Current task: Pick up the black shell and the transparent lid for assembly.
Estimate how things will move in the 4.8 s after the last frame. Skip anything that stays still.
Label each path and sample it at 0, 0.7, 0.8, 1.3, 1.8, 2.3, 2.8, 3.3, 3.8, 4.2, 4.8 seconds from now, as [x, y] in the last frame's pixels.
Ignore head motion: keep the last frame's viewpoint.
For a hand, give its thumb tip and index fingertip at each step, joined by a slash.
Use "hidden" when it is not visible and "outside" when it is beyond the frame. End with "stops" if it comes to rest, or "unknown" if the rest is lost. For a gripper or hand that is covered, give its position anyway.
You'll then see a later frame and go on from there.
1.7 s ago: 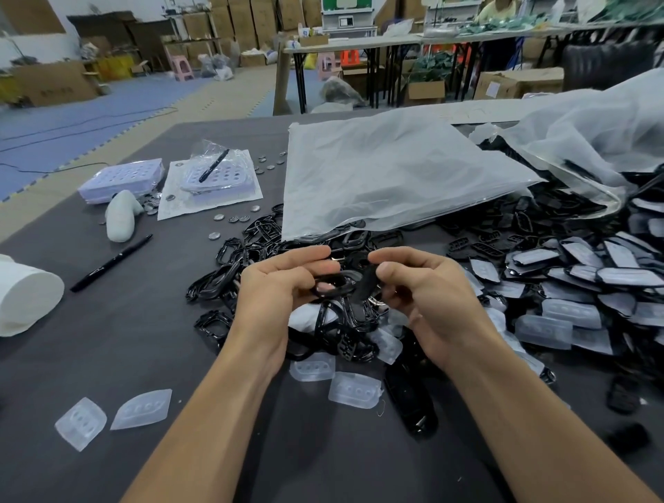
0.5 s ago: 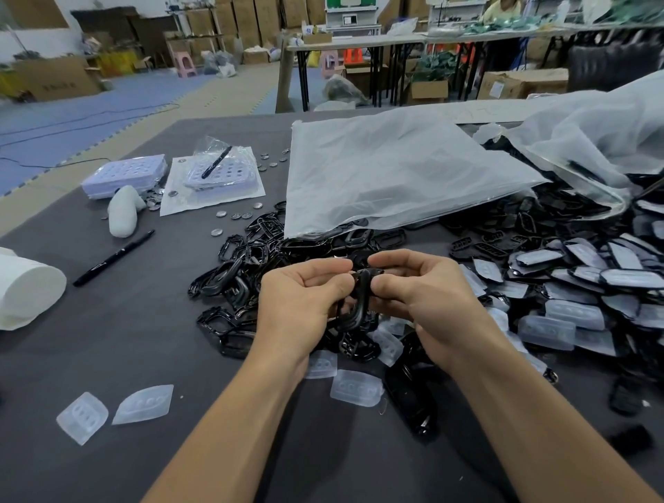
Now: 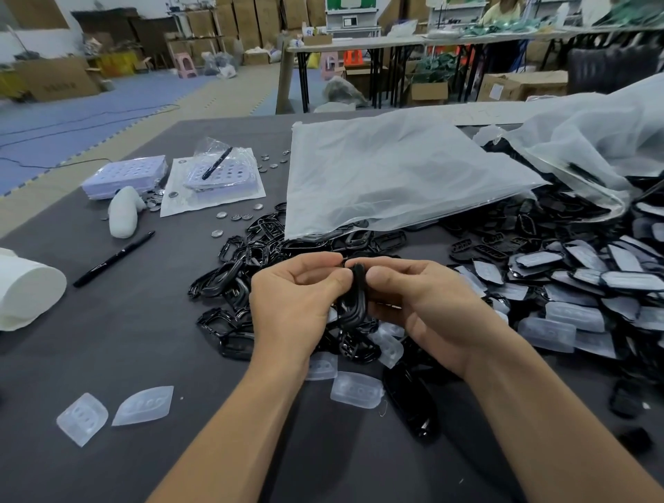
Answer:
black key fob shell frame: [353, 298] [361, 284] [359, 284] [357, 280] [356, 271] [355, 263] [352, 255] [287, 249] [289, 264] [328, 278] [347, 277]
black button insert: [358, 285] [359, 278] [358, 278] [357, 275] [356, 267] [355, 261] [352, 255] [289, 249] [289, 264] [328, 278] hidden
transparent lid: [319, 366] [319, 366] [319, 366] [319, 366] [319, 366] [319, 366] [319, 366] [319, 366] [311, 347] [357, 279] [349, 281]
left hand: [351, 275]/[343, 257] [364, 301]/[369, 266] [357, 301]/[364, 266] [358, 287]/[357, 258] [357, 280]/[353, 258] [360, 267]/[347, 257] [355, 260]/[355, 263] [284, 251]/[290, 240] [290, 270]/[287, 265] [330, 280]/[335, 264] [359, 275]/[367, 276]
right hand: [363, 282]/[346, 270] [369, 282]/[365, 270] [366, 280]/[362, 269] [360, 273]/[363, 259] [360, 289]/[360, 273] [358, 274]/[357, 267] [363, 268]/[363, 264] [318, 337]/[310, 341] [325, 333]/[323, 347] [371, 269]/[364, 280] [352, 279]/[353, 279]

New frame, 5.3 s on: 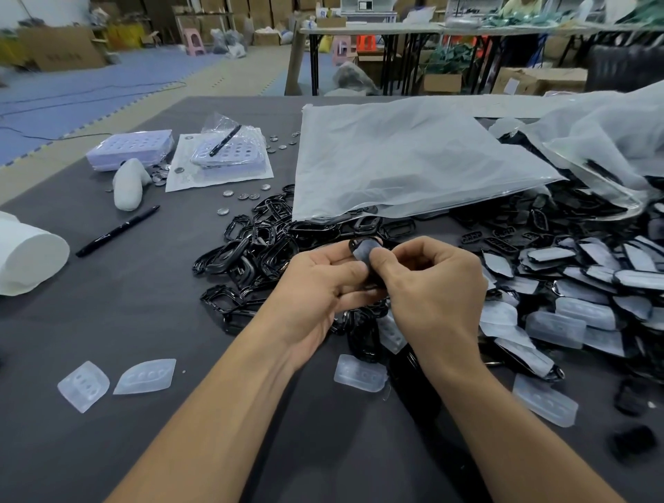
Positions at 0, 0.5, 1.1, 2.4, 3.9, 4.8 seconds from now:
black key fob shell frame: [366, 257] [365, 255] [363, 256] [363, 273] hidden hidden
transparent lid: [366, 254] [363, 250] [361, 255] [363, 273] hidden hidden
left hand: [367, 273]/[386, 254] [365, 266]/[379, 263] [352, 257]/[365, 246] [356, 253]/[367, 257] [488, 275]/[487, 256] [367, 225]/[368, 223]
right hand: [373, 242]/[385, 264] [368, 243]/[395, 274] [370, 258]/[374, 256] [378, 268]/[365, 263] [581, 285]/[574, 251] [472, 235]/[456, 237]

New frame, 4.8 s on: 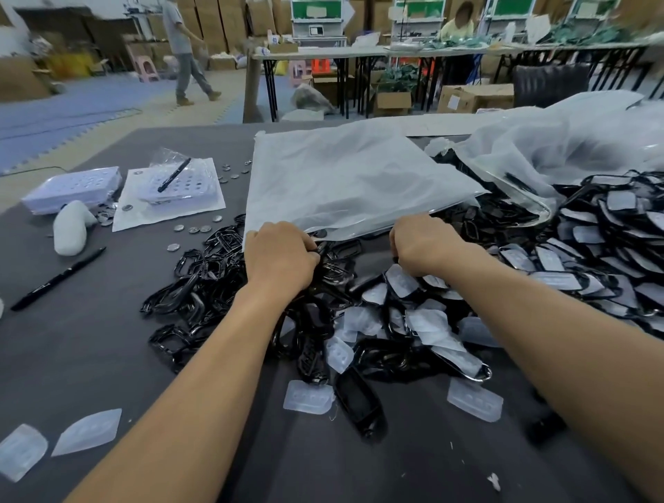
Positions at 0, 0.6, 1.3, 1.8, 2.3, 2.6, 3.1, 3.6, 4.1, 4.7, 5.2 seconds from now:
black key fob shell frame: [314, 247] [308, 279] [320, 290] [308, 282] [308, 279] [321, 288] [324, 291] [326, 286] [325, 284] [327, 273] [279, 294]
black button insert: hidden [364, 257] [333, 297] [327, 283] [329, 285] [330, 290] [325, 294] [325, 290] [325, 287] [327, 276] [279, 294]
left hand: [316, 250]/[316, 248] [313, 295]/[311, 273] [317, 314]/[320, 268] [309, 307]/[298, 267] [309, 307]/[298, 263] [316, 315]/[315, 269] [318, 317]/[322, 272] [316, 313]/[320, 285] [317, 300]/[311, 296] [299, 275]/[317, 298] [274, 290]/[284, 292]
right hand: [413, 251]/[400, 253] [366, 259]/[367, 254] [335, 301]/[326, 290] [334, 289]/[339, 280] [337, 291]/[339, 277] [333, 287]/[332, 285] [333, 295]/[333, 279] [330, 296]/[331, 284] [328, 295]/[323, 294] [331, 290]/[331, 277] [322, 335]/[336, 345]

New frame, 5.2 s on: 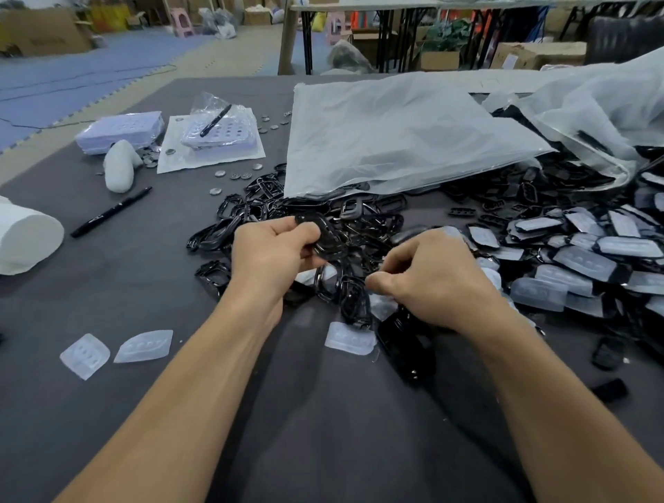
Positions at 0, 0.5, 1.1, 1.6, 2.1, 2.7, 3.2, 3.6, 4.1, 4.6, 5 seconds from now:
black key fob shell frame: [324, 236] [334, 244] [351, 252] [349, 252] [353, 253] [366, 260] [378, 256] stops
black button insert: [324, 236] [334, 244] [351, 252] [349, 252] [353, 253] [366, 262] hidden hidden hidden [376, 257] hidden
transparent lid: [382, 305] [384, 255] [375, 244] [370, 254] [389, 256] [376, 247] [375, 252] [370, 255] [370, 252] [401, 235] [380, 254]
left hand: [317, 233]/[330, 233] [331, 244]/[343, 245] [347, 249]/[361, 251] [349, 246]/[361, 247] [350, 245]/[364, 241] [363, 251]/[374, 247] [372, 244]/[389, 244] [365, 252]/[389, 248] [362, 252]/[387, 244] [360, 253]/[382, 244] [366, 252]/[391, 246]
right hand: [364, 281]/[379, 291] [384, 251]/[389, 256] [371, 250]/[366, 230] [373, 260]/[352, 249] [364, 248]/[376, 234] [368, 226]/[372, 229] [371, 235]/[373, 237] [368, 234]/[375, 244] [371, 235]/[371, 239] [404, 217]/[411, 222] [380, 232]/[382, 242]

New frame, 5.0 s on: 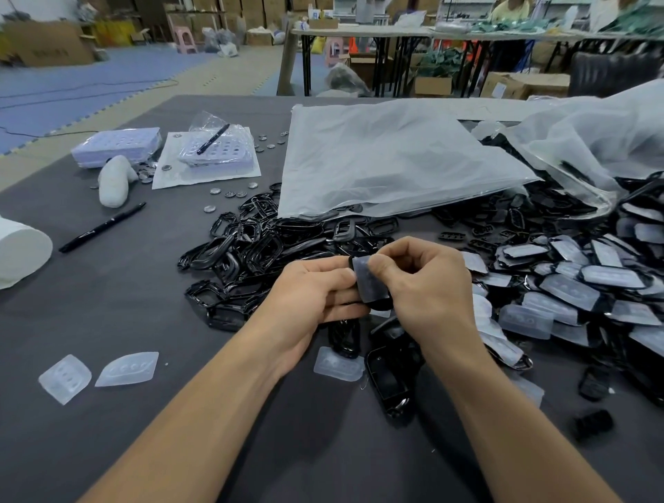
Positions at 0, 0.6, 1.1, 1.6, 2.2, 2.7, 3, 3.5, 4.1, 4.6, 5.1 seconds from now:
black key fob shell frame: [371, 282] [361, 285] [352, 271] [359, 275] [362, 270] [362, 271] [360, 270] [359, 277] stops
transparent lid: [369, 279] [359, 281] [352, 268] [357, 274] [360, 270] [361, 270] [358, 269] [357, 276] [357, 280] stops
left hand: [356, 276]/[381, 271] [358, 271]/[369, 276] [346, 263]/[353, 263] [344, 262]/[357, 267] [342, 269]/[356, 265] [346, 268]/[352, 265] [340, 266]/[348, 262] [347, 269]/[351, 267] [352, 268]/[361, 269] [346, 266]/[363, 265] [347, 267]/[368, 272]
right hand: [370, 257]/[372, 267] [360, 254]/[371, 268] [354, 275]/[354, 271] [363, 276]/[360, 273] [380, 261]/[360, 255] [365, 280]/[359, 261] [368, 267]/[359, 260] [367, 265]/[360, 270] [365, 269]/[357, 269] [360, 264]/[359, 270] [360, 266]/[361, 276]

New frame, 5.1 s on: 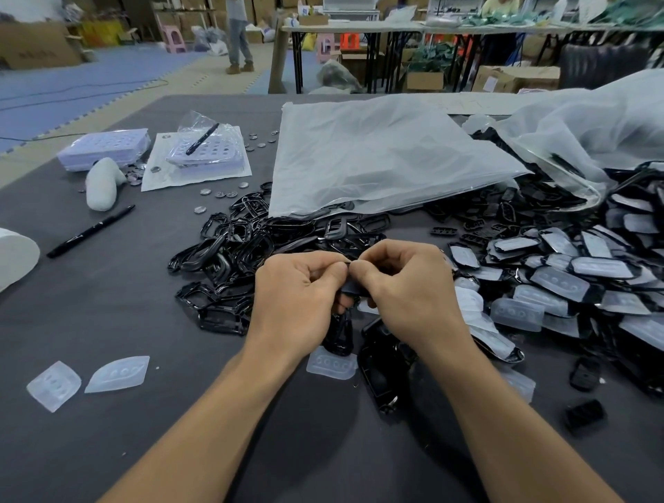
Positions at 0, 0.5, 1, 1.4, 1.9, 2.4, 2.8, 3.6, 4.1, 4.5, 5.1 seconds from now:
black key fob shell frame: [352, 279] [352, 271] [354, 273] [351, 276] [350, 279] [355, 276] [350, 277] [352, 268] [360, 269] stops
transparent lid: [351, 279] [350, 270] [350, 273] [346, 275] [345, 276] [352, 275] [349, 277] [350, 268] [357, 269] stops
left hand: [339, 264]/[359, 270] [333, 260]/[350, 260] [341, 282]/[343, 261] [341, 283]/[349, 264] [351, 279]/[361, 259] [348, 275]/[359, 254] [342, 272]/[347, 261] [341, 265]/[346, 257] [342, 274]/[344, 262] [331, 284]/[349, 260] [342, 274]/[350, 271]
right hand: [351, 263]/[353, 273] [354, 274]/[353, 259] [367, 282]/[351, 259] [357, 271]/[351, 271] [351, 276]/[348, 275] [359, 275]/[357, 269] [359, 275]/[345, 267] [363, 268]/[353, 254] [382, 270]/[362, 254] [386, 263]/[367, 249] [375, 259]/[362, 251]

